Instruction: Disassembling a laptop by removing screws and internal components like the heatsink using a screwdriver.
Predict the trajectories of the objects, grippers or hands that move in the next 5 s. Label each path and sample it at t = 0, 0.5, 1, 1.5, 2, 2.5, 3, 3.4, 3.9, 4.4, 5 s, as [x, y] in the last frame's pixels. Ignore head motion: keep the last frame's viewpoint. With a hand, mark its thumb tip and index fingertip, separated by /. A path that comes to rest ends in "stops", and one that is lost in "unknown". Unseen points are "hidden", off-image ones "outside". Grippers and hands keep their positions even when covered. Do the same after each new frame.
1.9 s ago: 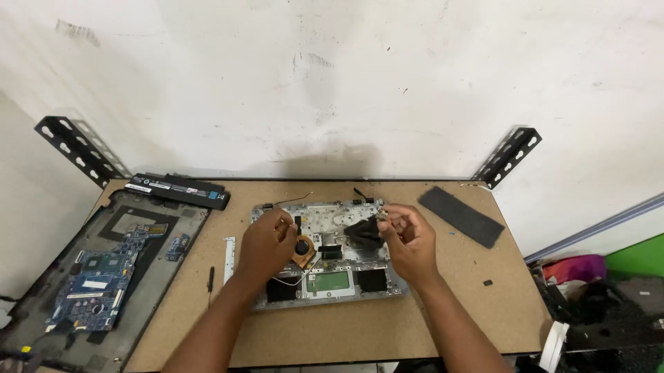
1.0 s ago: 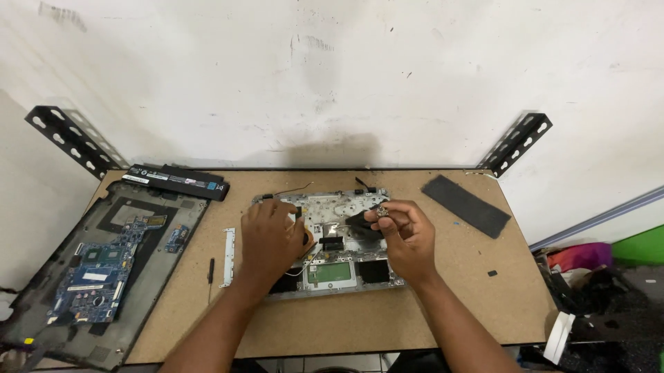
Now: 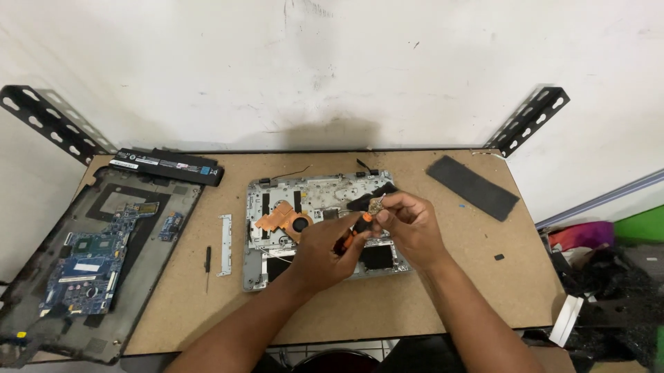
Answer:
orange and black screwdriver: [354, 230] [357, 229] [356, 228] [352, 222] [352, 213] [410, 167] [394, 196] [385, 207] [441, 183] [420, 180] [412, 178]
copper heatsink with fan: [285, 221] [285, 221] [285, 221] [285, 221] [285, 221] [285, 221] [297, 230] [289, 219] [226, 194] [224, 200] [228, 199]
crumpled black cloth: [369, 198] [369, 198] [369, 198] [369, 198] [369, 198] [369, 198] [370, 217] [386, 208] [395, 210] [402, 211] [410, 202]
left hand: [364, 234]/[365, 215] [364, 231]/[365, 213] [368, 232]/[364, 210] [360, 224]/[367, 205] [364, 216]/[359, 211] [339, 210]/[342, 200] [315, 241]/[303, 198] [303, 233]/[295, 201] [246, 197]/[224, 180] [240, 202]/[221, 192] [241, 201]/[222, 191]
right hand: [377, 214]/[380, 208] [379, 218]/[382, 209] [377, 220]/[375, 206] [376, 216]/[369, 200] [365, 218]/[358, 205] [415, 182]/[414, 173] [364, 224]/[378, 192] [371, 218]/[373, 205] [431, 188]/[430, 177] [404, 184]/[414, 178] [415, 176]/[420, 175]

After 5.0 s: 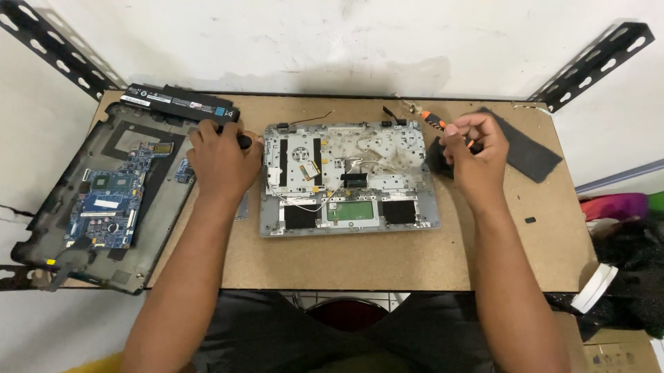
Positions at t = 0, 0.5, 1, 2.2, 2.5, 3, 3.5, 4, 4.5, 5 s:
orange and black screwdriver: [446, 127] [432, 147] [394, 171] [397, 169] [400, 166] [400, 168] [399, 168] [397, 167] [396, 169] [392, 169]
left hand: [257, 146]/[237, 134] [258, 142]/[240, 130] [304, 149]/[300, 151] [348, 199]/[346, 183] stops
right hand: [451, 125]/[456, 124] [440, 131]/[435, 138] [400, 158]/[387, 163] [399, 160]/[389, 164] [405, 156]/[393, 160] [402, 159]/[391, 162] [402, 160]/[392, 163] [399, 162]/[392, 151] [400, 163]/[394, 152] [385, 168]/[389, 149]

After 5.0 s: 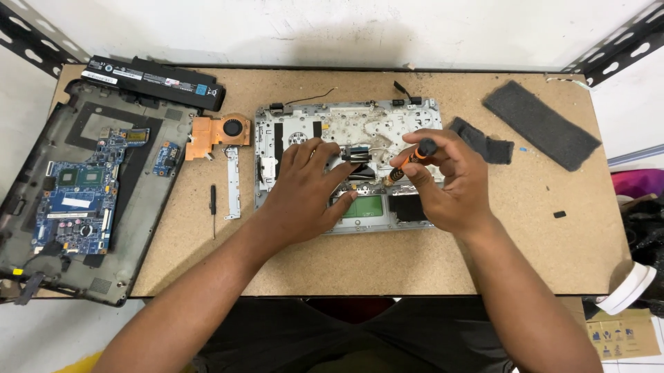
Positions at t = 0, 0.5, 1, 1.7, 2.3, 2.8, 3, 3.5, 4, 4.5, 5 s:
orange and black screwdriver: [409, 164] [407, 162] [411, 150] [410, 156] hidden hidden hidden hidden hidden hidden hidden
left hand: [351, 193]/[350, 171] [370, 184]/[368, 182] [428, 144]/[435, 125] [424, 149]/[416, 141] [419, 150]/[405, 151] [419, 149]/[424, 141] [415, 145]/[423, 134] [409, 147]/[416, 141] [422, 158]/[421, 149] [418, 154]/[419, 148] [417, 154]/[415, 154]
right hand: [401, 163]/[406, 139] [397, 161]/[400, 148] [399, 152]/[389, 156] [396, 159]/[410, 163] [394, 165]/[393, 146] [390, 165]/[391, 140] [389, 163]/[398, 152] [387, 166]/[400, 155] [388, 165]/[394, 139] [385, 166]/[391, 133] [388, 165]/[388, 136]

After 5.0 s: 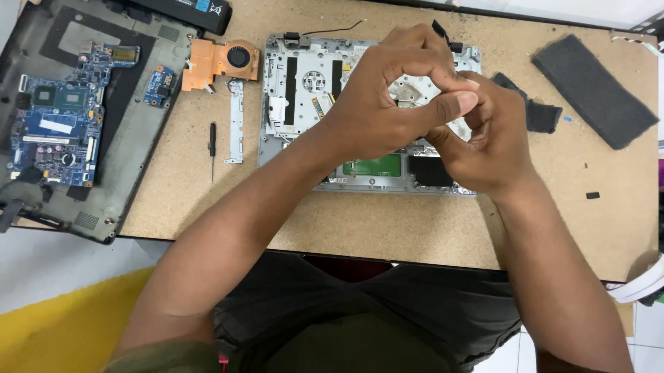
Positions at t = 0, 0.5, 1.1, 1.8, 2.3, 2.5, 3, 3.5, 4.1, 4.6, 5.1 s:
orange and black screwdriver: hidden hidden [450, 104] [446, 101] [441, 91] [439, 91] [447, 81] [450, 81] [446, 83] [444, 75] [404, 30]
left hand: [473, 99]/[468, 100] [473, 102]/[466, 95] [473, 113]/[475, 83] [464, 111]/[463, 88] [451, 100]/[446, 83] [454, 99]/[452, 85] [443, 93]/[456, 64] [443, 100]/[450, 71] [444, 96]/[446, 76] [442, 93]/[447, 73] [399, 25]/[400, 12]
right hand: [422, 116]/[429, 79] [425, 117]/[428, 90] [426, 123]/[435, 83] [427, 120]/[422, 112] [424, 118]/[427, 126] [412, 135]/[425, 107] [427, 121]/[449, 77] [417, 124]/[444, 95] [416, 127]/[438, 101] [422, 122]/[443, 87] [461, 84]/[433, 102]

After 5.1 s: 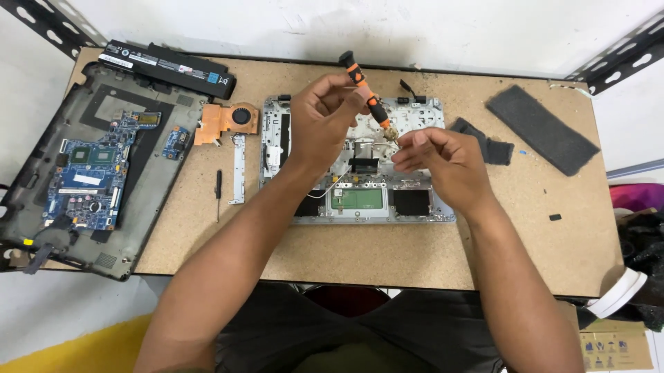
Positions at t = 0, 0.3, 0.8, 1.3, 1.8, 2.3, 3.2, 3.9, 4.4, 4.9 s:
orange and black screwdriver: [367, 94] [366, 95] [368, 97] [371, 99] [370, 100] [371, 101] [351, 88] [368, 106] stops
left hand: [362, 92]/[363, 82] [364, 90]/[362, 79] [362, 92]/[361, 86] [364, 96]/[362, 91] [364, 96]/[363, 88] [367, 98]/[363, 90] [346, 86]/[353, 74] [357, 100]/[375, 86] [360, 99]/[375, 87] [365, 97]/[371, 84]
right hand: [416, 131]/[399, 145] [397, 154]/[399, 145] [404, 136]/[406, 134] [411, 137]/[416, 134] [410, 136]/[403, 146] [415, 131]/[406, 145] [409, 149]/[409, 152] [394, 157]/[399, 153] [396, 154]/[399, 159] [395, 161]/[402, 176]

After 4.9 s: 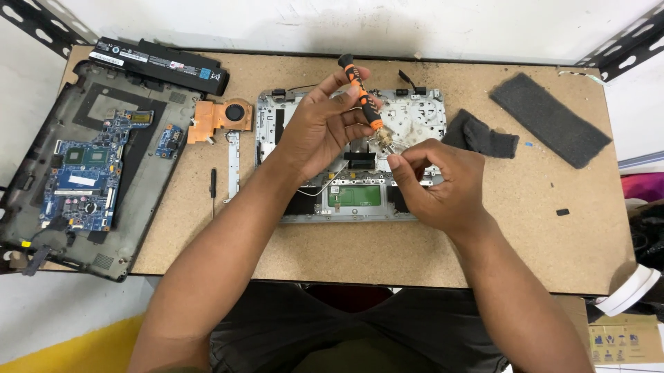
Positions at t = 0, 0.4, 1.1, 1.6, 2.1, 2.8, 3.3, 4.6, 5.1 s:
orange and black screwdriver: [363, 97] [368, 97] [342, 83] [352, 91] [355, 92] [356, 95] [353, 92] [287, 118] [226, 99]
small metal bracket: [359, 178] [359, 178] [359, 178] [359, 178] [359, 178] [359, 178] [359, 178] [355, 166] [410, 142]
left hand: [359, 90]/[366, 76] [362, 93]/[368, 74] [339, 74]/[348, 52] [352, 87]/[359, 62] [354, 88]/[362, 62] [355, 89]/[363, 62] [345, 81]/[357, 58] [285, 114]/[282, 87] [225, 84]/[224, 76]
right hand: [390, 157]/[398, 173] [395, 150]/[400, 167] [400, 144]/[399, 145] [493, 146]/[489, 142] [491, 184]/[491, 181] [596, 147]/[554, 212] [459, 162]/[457, 173] [358, 166]/[367, 157] [385, 157]/[396, 137]

